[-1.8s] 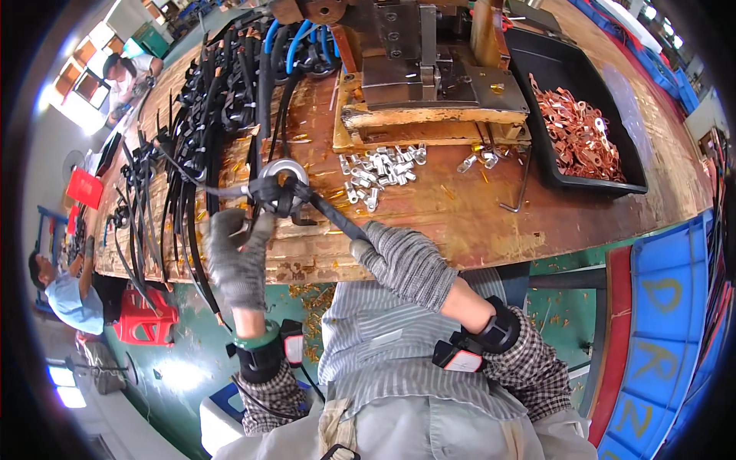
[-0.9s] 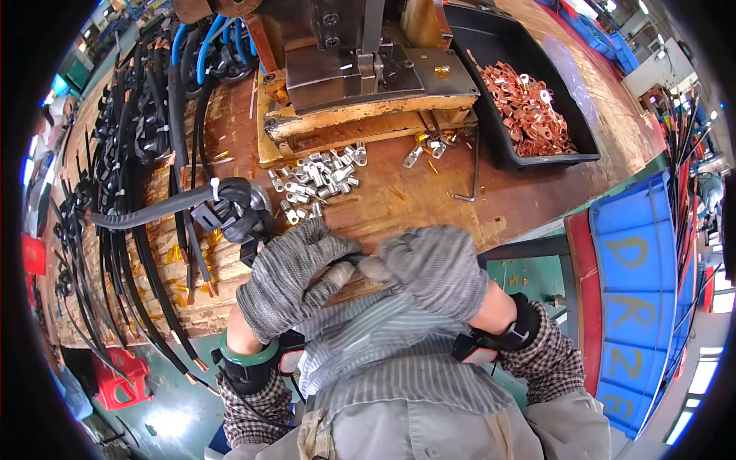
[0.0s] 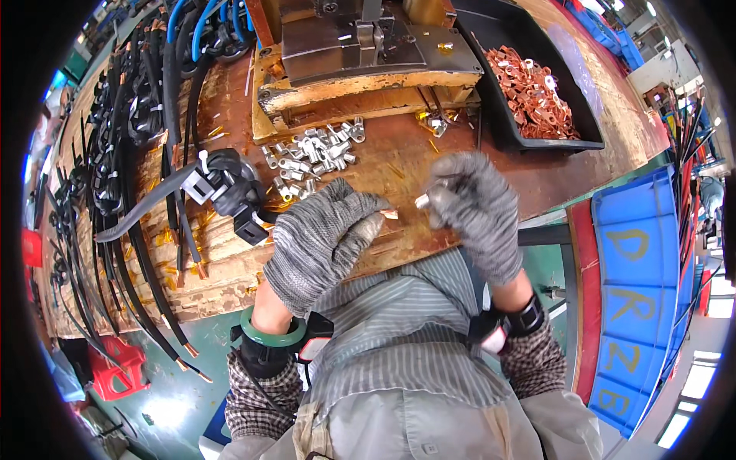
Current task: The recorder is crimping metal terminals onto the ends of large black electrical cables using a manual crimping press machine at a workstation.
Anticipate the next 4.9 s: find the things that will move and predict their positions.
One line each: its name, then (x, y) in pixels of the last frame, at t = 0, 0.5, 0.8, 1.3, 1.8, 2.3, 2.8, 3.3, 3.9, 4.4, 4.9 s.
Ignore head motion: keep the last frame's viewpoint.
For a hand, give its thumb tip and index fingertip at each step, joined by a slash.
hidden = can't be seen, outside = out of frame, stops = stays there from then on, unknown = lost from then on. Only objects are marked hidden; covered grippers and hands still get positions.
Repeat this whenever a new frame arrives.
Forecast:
black cable assembly with grey ring core: (230, 186) (235, 188) (235, 187) (233, 185) (235, 184) (233, 184) (234, 184) (231, 182) (122, 77) (160, 42) (160, 50)
silver terminal lug: (423, 201) (405, 217) (400, 214) (401, 216) (400, 216) (401, 217) (392, 218) (379, 222) (426, 71) (375, 38) (358, 37)
left hand: (371, 223)/(379, 209) (376, 222)/(376, 204) (377, 218)/(377, 200) (382, 223)/(386, 196) (387, 224)/(395, 191) (383, 221)/(388, 192) (369, 226)/(378, 196) (249, 187)/(225, 167) (151, 113)/(137, 63) (189, 58)/(183, 57) (178, 76)/(148, 69)
right hand: (431, 195)/(429, 181) (420, 222)/(421, 211) (417, 220)/(416, 208) (419, 215)/(417, 205) (418, 213)/(416, 204) (417, 214)/(416, 204) (398, 233)/(397, 214) (394, 234)/(387, 219) (450, 73)/(438, 65) (394, 32)/(385, 29) (378, 22)/(370, 25)

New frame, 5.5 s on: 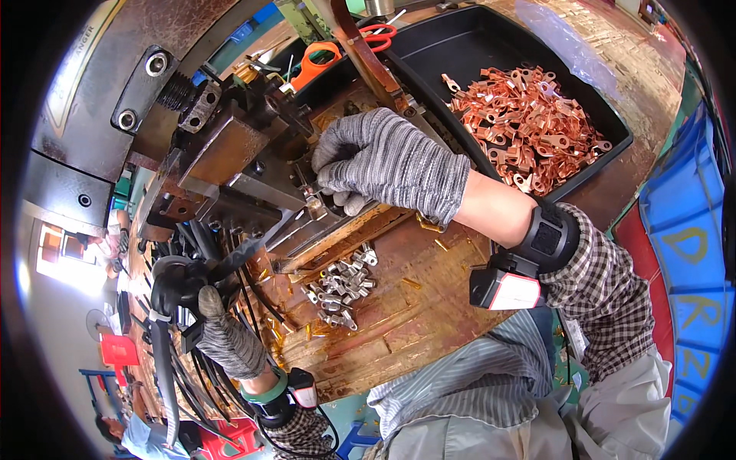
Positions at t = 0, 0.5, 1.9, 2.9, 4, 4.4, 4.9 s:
black cable assembly with grey ring core: (181, 287) (180, 288) (204, 380) (210, 351) stops
left hand: (207, 283)/(186, 273) (209, 286)/(182, 273) (219, 380)/(212, 362) (400, 340)/(393, 312) (375, 303)/(372, 284) stops
right hand: (321, 177)/(319, 177) (456, 106)/(454, 111) (419, 358)/(403, 336) (404, 322)/(406, 338) (509, 129)/(495, 115) (511, 81)/(512, 79) (464, 245)/(461, 233)

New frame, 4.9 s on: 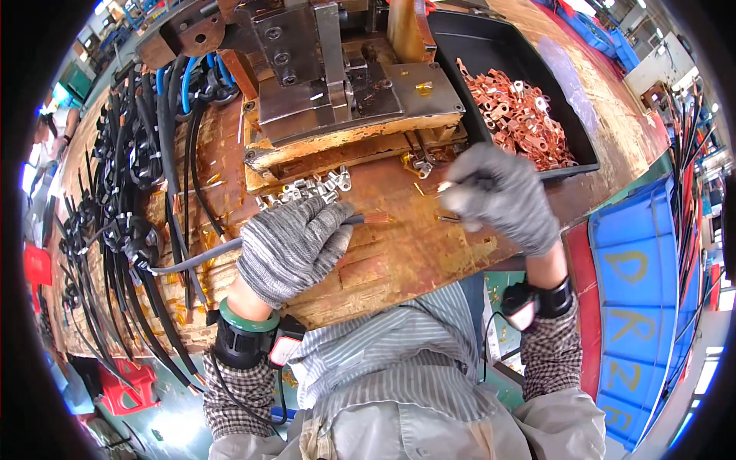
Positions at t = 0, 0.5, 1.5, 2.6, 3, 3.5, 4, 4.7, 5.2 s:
black cable assembly with grey ring core: (136, 242) (137, 241) (126, 253) (57, 269) (53, 216) (61, 213) (53, 223) (56, 225) (61, 238)
copper terminal lug: (445, 186) (378, 206) (382, 220) (376, 218) (381, 155) (364, 138) (354, 105) (346, 81) (315, 105)
left hand: (345, 231)/(348, 207) (344, 231)/(349, 207) (348, 235)/(346, 213) (68, 256)/(64, 239) (59, 230)/(61, 193) (77, 212)/(73, 197) (71, 221)/(67, 208) (66, 224)/(63, 216) (65, 226)/(66, 213)
right hand: (456, 188)/(453, 178) (405, 214)/(390, 198) (397, 213)/(392, 211) (396, 210)/(385, 204) (403, 151)/(393, 142) (388, 131)/(380, 121) (396, 96)/(380, 88) (368, 70)/(358, 65) (400, 69)/(396, 64)

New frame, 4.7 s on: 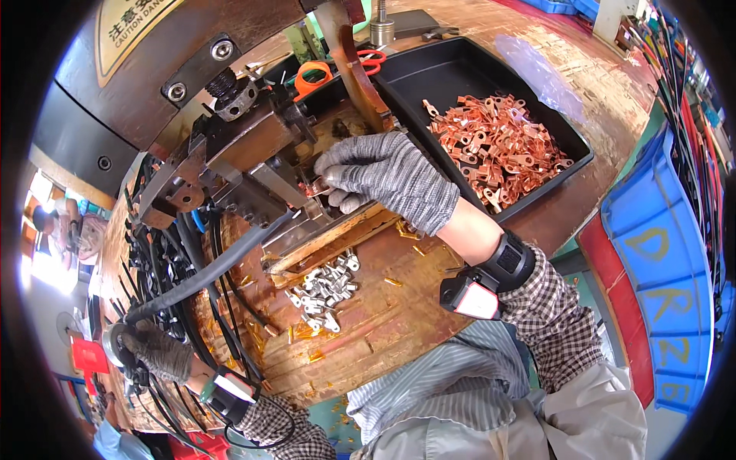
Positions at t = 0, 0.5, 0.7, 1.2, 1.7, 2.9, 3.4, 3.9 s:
black cable assembly with grey ring core: (124, 345) (123, 344) (123, 344) (124, 344) (129, 351) (547, 319) hidden hidden
copper terminal lug: (315, 187) (315, 185) (315, 186) (318, 181) (345, 216) hidden hidden hidden
left hand: (125, 333)/(120, 326) (125, 335)/(122, 324) (128, 335)/(124, 321) (127, 333)/(123, 324) (129, 342)/(125, 331) (460, 423)/(463, 377) (269, 300)/(272, 288) (287, 250)/(285, 244)
right hand: (329, 172)/(320, 168) (358, 155)/(356, 148) (406, 129)/(402, 127) (414, 120)/(412, 119) (438, 187)/(435, 180) (693, 235)/(578, 198) unknown

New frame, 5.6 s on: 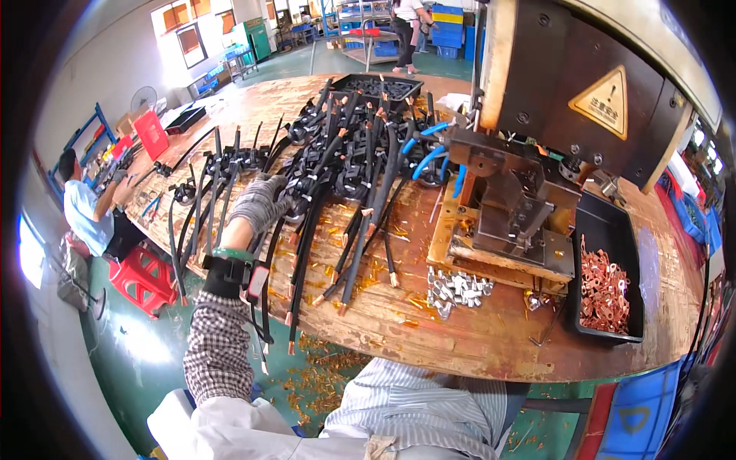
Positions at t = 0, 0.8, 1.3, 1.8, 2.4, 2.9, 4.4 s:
black cable assembly with coiled core: (276, 205) (275, 242) (280, 324) (334, 296) (365, 281) (368, 277) (378, 271)

